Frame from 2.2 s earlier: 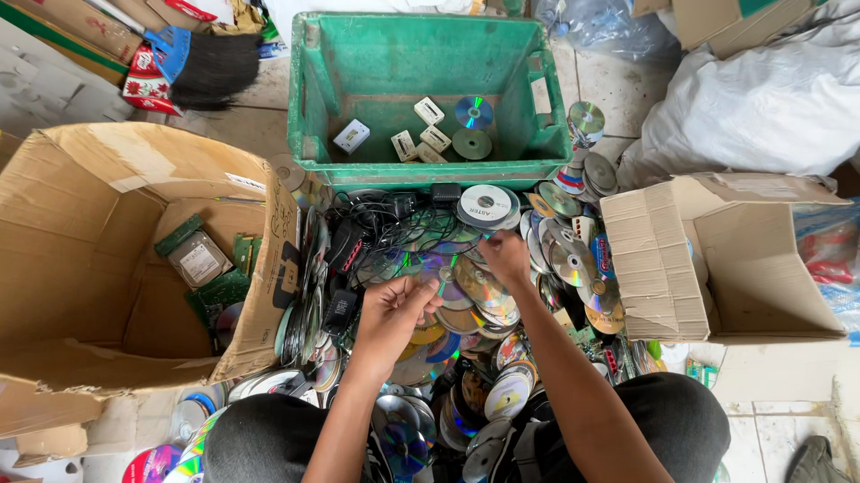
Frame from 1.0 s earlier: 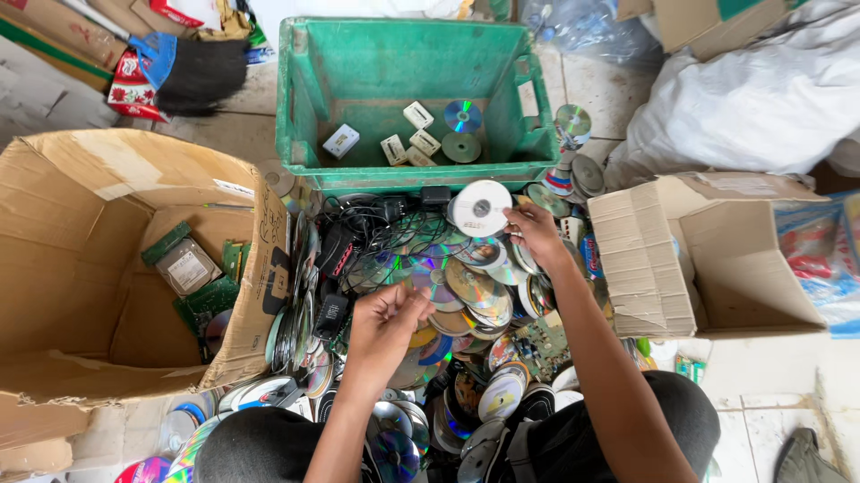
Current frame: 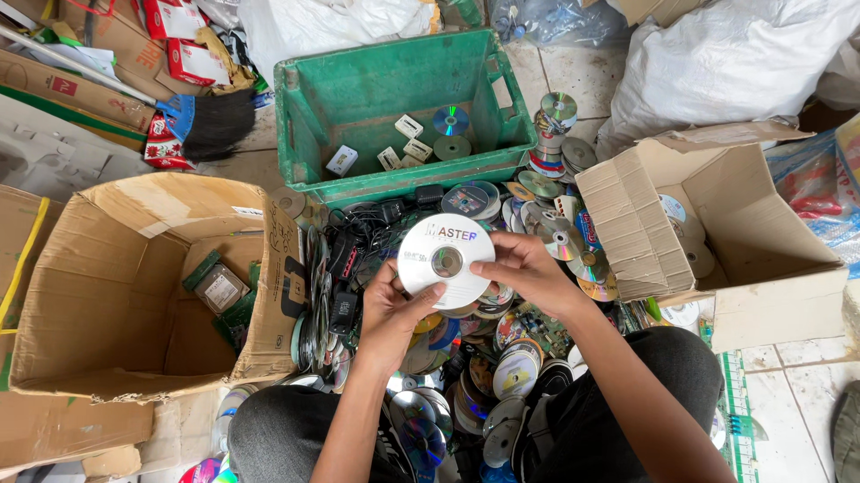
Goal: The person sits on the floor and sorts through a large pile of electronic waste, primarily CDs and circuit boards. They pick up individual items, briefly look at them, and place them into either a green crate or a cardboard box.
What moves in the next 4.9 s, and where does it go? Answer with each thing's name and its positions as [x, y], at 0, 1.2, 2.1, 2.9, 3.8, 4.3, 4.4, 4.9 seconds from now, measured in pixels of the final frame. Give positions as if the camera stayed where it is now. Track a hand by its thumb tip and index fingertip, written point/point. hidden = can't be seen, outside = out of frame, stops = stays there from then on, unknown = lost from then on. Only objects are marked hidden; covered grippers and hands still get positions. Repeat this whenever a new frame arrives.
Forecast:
white MASTER disc: [446, 260] [439, 263] [439, 258] [419, 200] [434, 164] stops
left hand: [442, 285]/[425, 266] [442, 288]/[426, 256] [443, 279]/[427, 260] [422, 251]/[402, 225] [409, 249]/[413, 247] [404, 271]/[406, 263] [400, 280]/[402, 274] [398, 293]/[403, 286]
right hand: [471, 271]/[464, 256] [484, 247]/[470, 243] [483, 237]/[466, 250] [437, 209]/[436, 209] [438, 178]/[432, 180] [467, 246]/[462, 250] [475, 265]/[469, 268] [480, 295]/[477, 289]

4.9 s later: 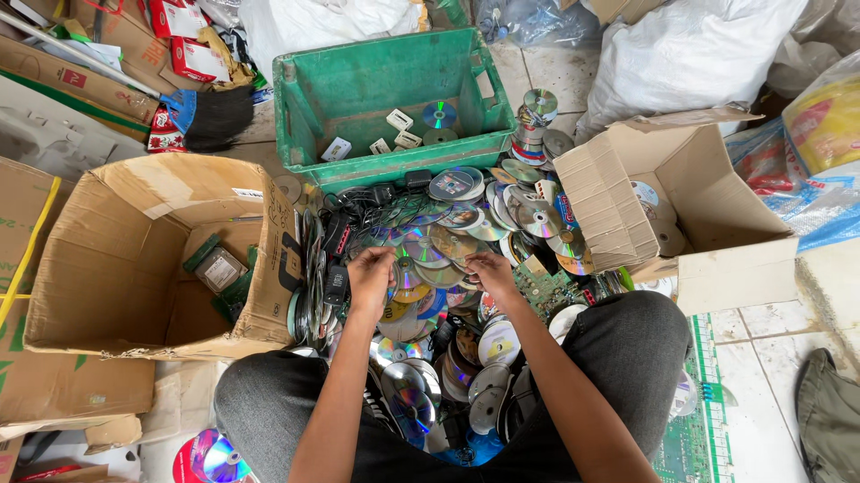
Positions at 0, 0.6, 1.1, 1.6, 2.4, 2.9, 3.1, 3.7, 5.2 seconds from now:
grey-blue disc with colourful picture label: [456, 184] [456, 184] [450, 179] [456, 191] [455, 206] [450, 248] [449, 245] [451, 239] [669, 228]
left hand: [391, 258]/[396, 252] [414, 254]/[413, 250] [437, 211]/[439, 211] [444, 202]/[436, 203] [441, 244]/[436, 252] [448, 299]/[404, 209] [445, 291]/[408, 210] [448, 277]/[409, 199] [654, 247]/[649, 198]
right hand: [468, 264]/[465, 259] [459, 224]/[458, 224] [465, 195]/[465, 190] [461, 197]/[479, 184] [488, 181]/[476, 165] [475, 258]/[470, 191] [467, 250]/[465, 191] [470, 240]/[468, 185] [702, 244]/[723, 225]

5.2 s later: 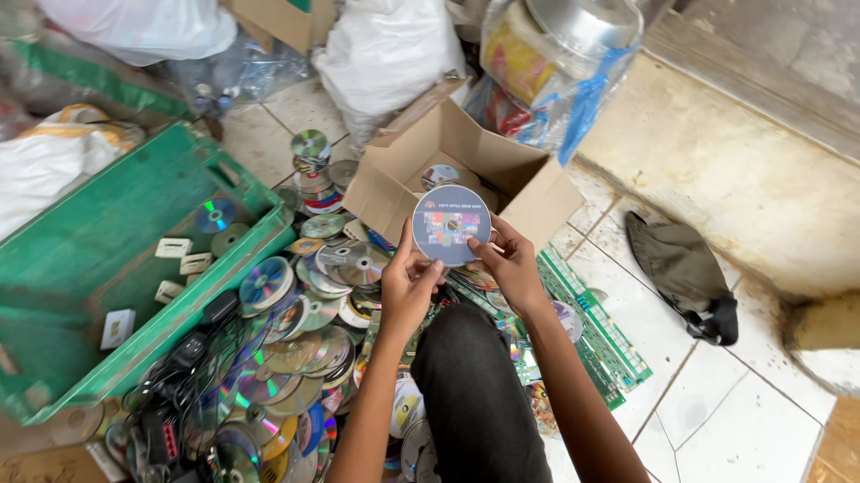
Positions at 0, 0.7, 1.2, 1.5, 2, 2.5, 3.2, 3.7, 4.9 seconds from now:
grey-blue disc with colourful picture label: [451, 225] [469, 212] [463, 205] stops
small green circuit board: hidden hidden hidden hidden hidden hidden [231, 464] [239, 462] [185, 437]
left hand: [440, 265]/[410, 222] [433, 292]/[439, 285] [267, 408]/[277, 399] [165, 461]/[172, 443] [159, 478]/[148, 458] [173, 465]/[172, 444] outside [249, 472]/[250, 473] outside/[103, 468]
right hand: [470, 243]/[478, 211] [483, 207]/[474, 208] [382, 215]/[378, 225] [264, 291]/[276, 302] [231, 366]/[225, 361] [199, 398]/[195, 394] [207, 453]/[215, 441] [216, 451]/[226, 441] [243, 381]/[234, 359]

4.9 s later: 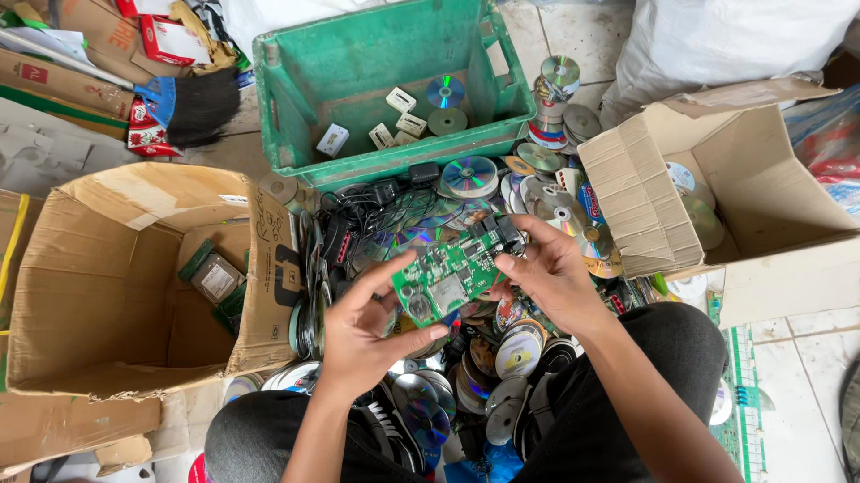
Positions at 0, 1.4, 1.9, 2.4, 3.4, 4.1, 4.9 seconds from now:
small green circuit board: [454, 274] [458, 249] [444, 240] [401, 245] [238, 296] [240, 314] [240, 314]
left hand: [439, 335]/[408, 257] [402, 276]/[420, 311] [399, 283]/[402, 266] [360, 297]/[335, 266] [178, 354]/[153, 350] [197, 329]/[195, 320] [396, 242]/[401, 235]
right hand: [506, 260]/[509, 236] [490, 249]/[502, 240] [497, 243]/[480, 207] [432, 251]/[424, 217] [219, 292]/[224, 286] [251, 282]/[254, 278] [426, 237]/[423, 230]

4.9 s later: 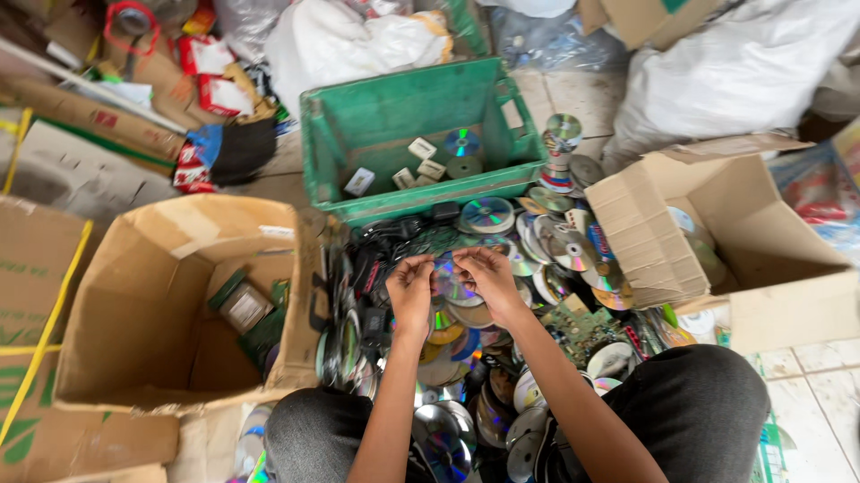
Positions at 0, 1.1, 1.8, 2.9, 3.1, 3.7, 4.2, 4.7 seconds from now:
white Max-Pro DVD with shiny underside: [486, 215] [486, 221] [493, 230] [483, 267] [483, 271] [485, 278] [481, 275] [477, 269]
left hand: [429, 265]/[433, 259] [475, 228]/[470, 221] [475, 230]/[466, 233] [461, 280]/[437, 242] [460, 288]/[437, 246] [494, 318]/[452, 242] [490, 317]/[445, 239] [487, 311]/[441, 235]
right hand: [456, 260]/[453, 255] [503, 224]/[505, 216] [511, 230]/[522, 216] [530, 254]/[508, 235] [531, 256]/[514, 236] [529, 248]/[522, 231] [525, 249]/[512, 230] [517, 263]/[506, 225]

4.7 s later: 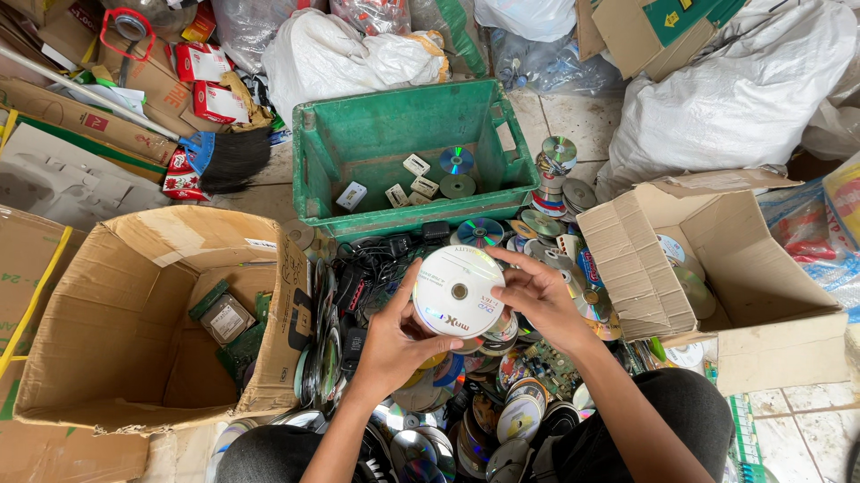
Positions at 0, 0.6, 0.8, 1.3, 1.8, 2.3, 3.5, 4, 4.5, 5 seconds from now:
white Max-Pro DVD with shiny underside: [460, 291] [527, 263] [585, 263] [687, 291] stops
white disc with photo strip and orange stripe: hidden hidden hidden hidden hidden hidden [395, 341] [381, 337] [436, 278] [467, 274]
left hand: [459, 342]/[416, 260] [531, 287]/[516, 245] [590, 268]/[588, 240] [707, 302]/[707, 281] [727, 320]/[728, 313] [539, 291]/[545, 282] [401, 363]/[382, 348] [366, 342]/[371, 330] [419, 301]/[411, 281] [452, 312]/[424, 240]
right hand: [492, 293]/[484, 253] [598, 275]/[597, 248] [661, 287]/[669, 266] [743, 317]/[734, 317] [726, 322]/[716, 315] [667, 277]/[651, 266] [414, 350]/[411, 344] [401, 345]/[404, 346] [455, 274]/[453, 287] [500, 270]/[490, 275]

